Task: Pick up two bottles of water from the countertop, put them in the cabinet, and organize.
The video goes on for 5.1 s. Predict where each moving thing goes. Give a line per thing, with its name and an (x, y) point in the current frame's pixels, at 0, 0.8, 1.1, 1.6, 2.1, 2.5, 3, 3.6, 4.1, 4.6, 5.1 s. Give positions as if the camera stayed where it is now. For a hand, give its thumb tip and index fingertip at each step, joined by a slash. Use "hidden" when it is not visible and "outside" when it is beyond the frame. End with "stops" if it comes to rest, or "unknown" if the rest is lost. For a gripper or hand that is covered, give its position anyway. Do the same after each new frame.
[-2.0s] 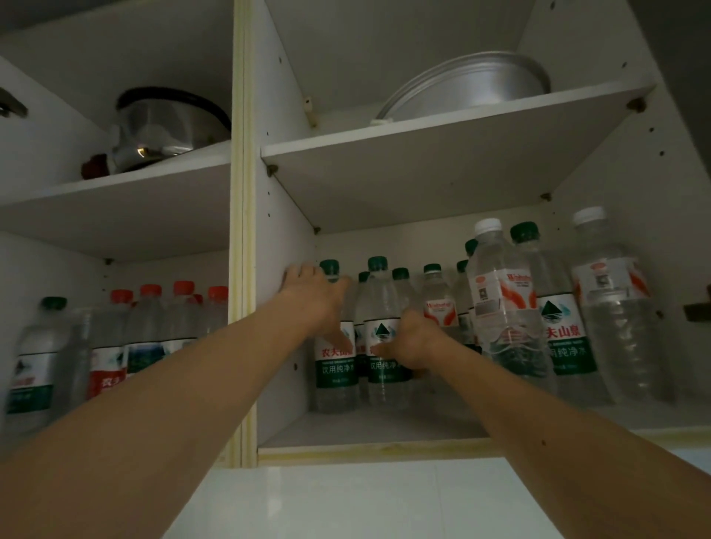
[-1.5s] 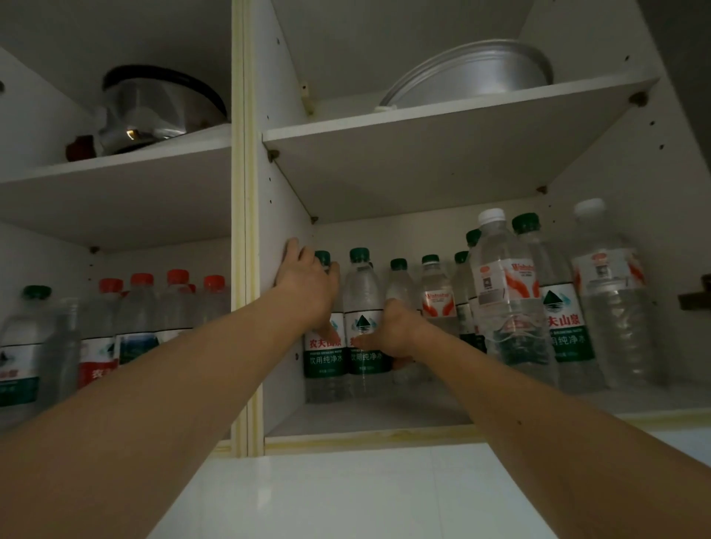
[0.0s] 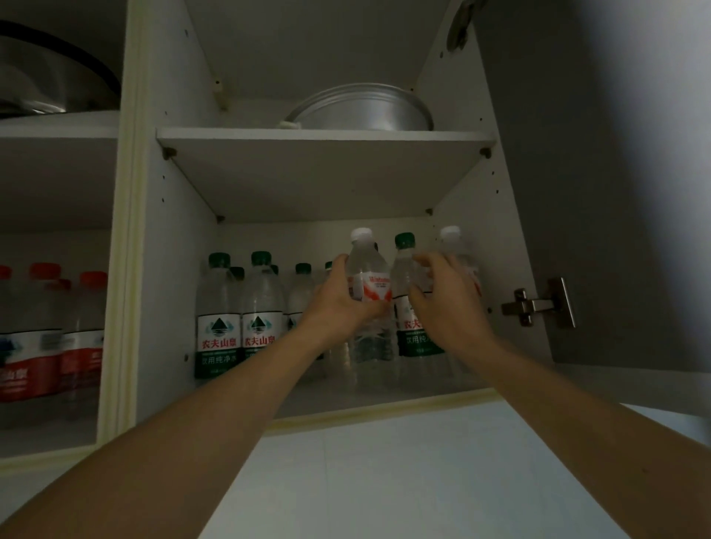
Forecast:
white-capped bottle with red and white label: (370, 306) (312, 316) (303, 319) stops
green-capped water bottle: hidden (378, 315) (361, 314) (344, 317) stops
green-capped water bottle: (414, 311) (414, 311) (414, 311) (414, 311) (414, 311) (414, 311) (414, 311) (417, 310) (346, 315) (286, 323) (284, 326)
white-capped bottle with red and white label: (460, 283) (460, 283) (460, 283) (460, 283) (460, 283) (460, 283) (454, 301) (459, 300) (460, 302) (442, 307) (427, 307)
left hand: (393, 303)/(367, 261) (329, 316)/(317, 242) (316, 319)/(309, 249) (313, 333)/(308, 255) (313, 340)/(314, 261) (312, 339)/(312, 262) (385, 280)/(361, 232) (442, 325)/(401, 257) (370, 328)/(327, 250) (319, 326)/(271, 245) (385, 251)/(385, 237)
right hand: (408, 283)/(412, 250) (344, 264)/(364, 250) (332, 248)/(341, 246) (322, 275)/(335, 241) (333, 333)/(339, 315) (329, 334)/(339, 313) (442, 296)/(452, 273) (444, 336)/(477, 274) (449, 340)/(479, 277) (438, 342)/(432, 315) (419, 341)/(419, 309)

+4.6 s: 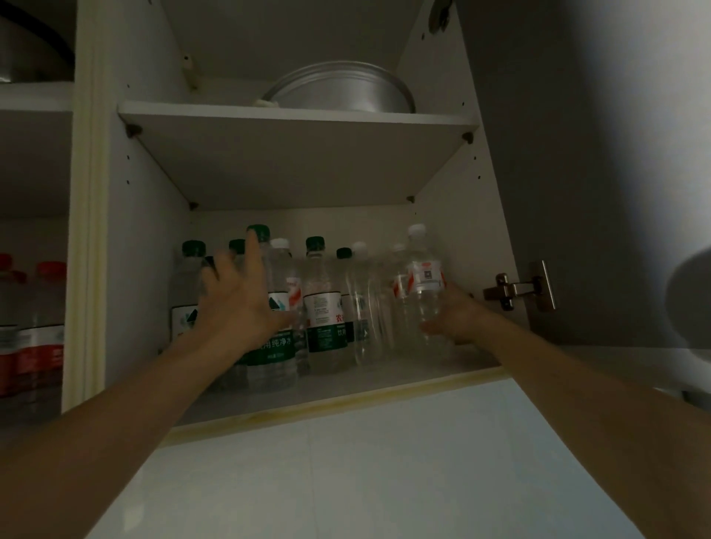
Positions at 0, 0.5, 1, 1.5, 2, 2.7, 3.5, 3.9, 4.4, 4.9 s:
green-capped water bottle: (267, 312) (265, 316) (265, 316) (265, 316) (265, 316) (269, 308) (424, 291) (430, 293) (424, 294) (423, 291)
white-capped bottle with red and white label: (425, 292) (409, 293) (403, 295) (387, 297) stops
left hand: (302, 314)/(250, 230) (369, 237)/(368, 223) (371, 244)/(364, 241) (357, 242)/(350, 243) (350, 215)/(341, 186) (277, 317)/(267, 299) (326, 344)/(326, 263) (324, 350)/(321, 272) (326, 346)/(323, 272) (326, 279)/(293, 249)
right hand: (422, 327)/(416, 301) (403, 327)/(402, 296) (398, 327)/(398, 296) (383, 331)/(386, 306) (385, 323)/(382, 309) (290, 326)/(294, 306) (405, 323)/(426, 281) (421, 323)/(438, 291) (413, 326)/(427, 298) (438, 277)/(434, 252)

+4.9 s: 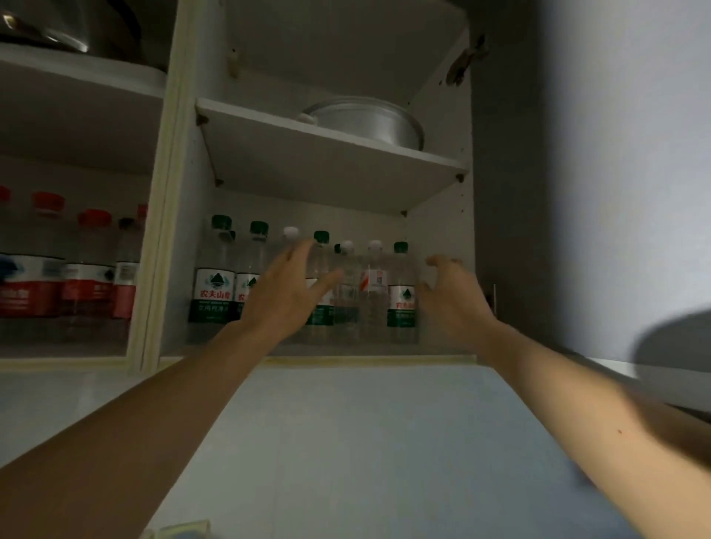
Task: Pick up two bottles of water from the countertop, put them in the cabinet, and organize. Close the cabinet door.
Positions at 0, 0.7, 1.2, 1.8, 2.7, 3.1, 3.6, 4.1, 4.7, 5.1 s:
grey cabinet door: (594, 194) outside outside outside (336, 160) (345, 179) (141, 111) stops
left hand: (341, 269)/(315, 241) outside/(687, 125) outside outside (207, 230)/(147, 181) (215, 247)/(153, 188) outside unknown

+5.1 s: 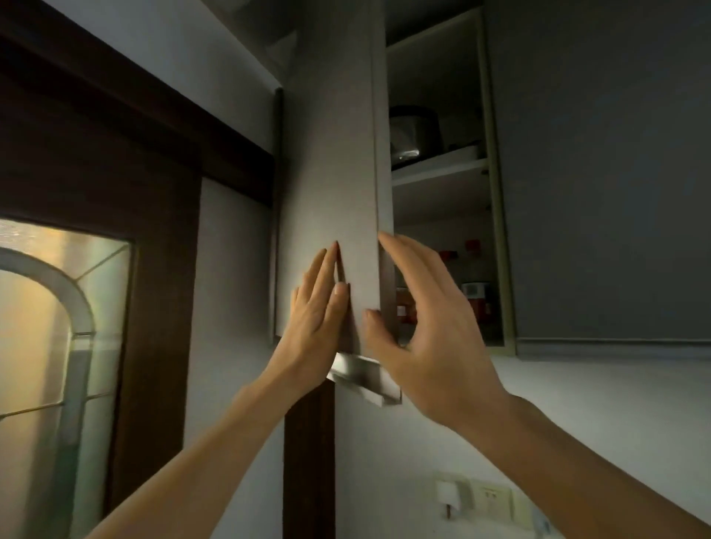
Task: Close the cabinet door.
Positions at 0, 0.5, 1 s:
grey cabinet door: (331, 200) (400, 233) (372, 239)
left hand: (347, 281)/(335, 239) (448, 294)/(427, 262) (461, 318)/(441, 286)
right hand: (358, 307)/(381, 236) (488, 309)/(502, 255) (496, 331)/(511, 286)

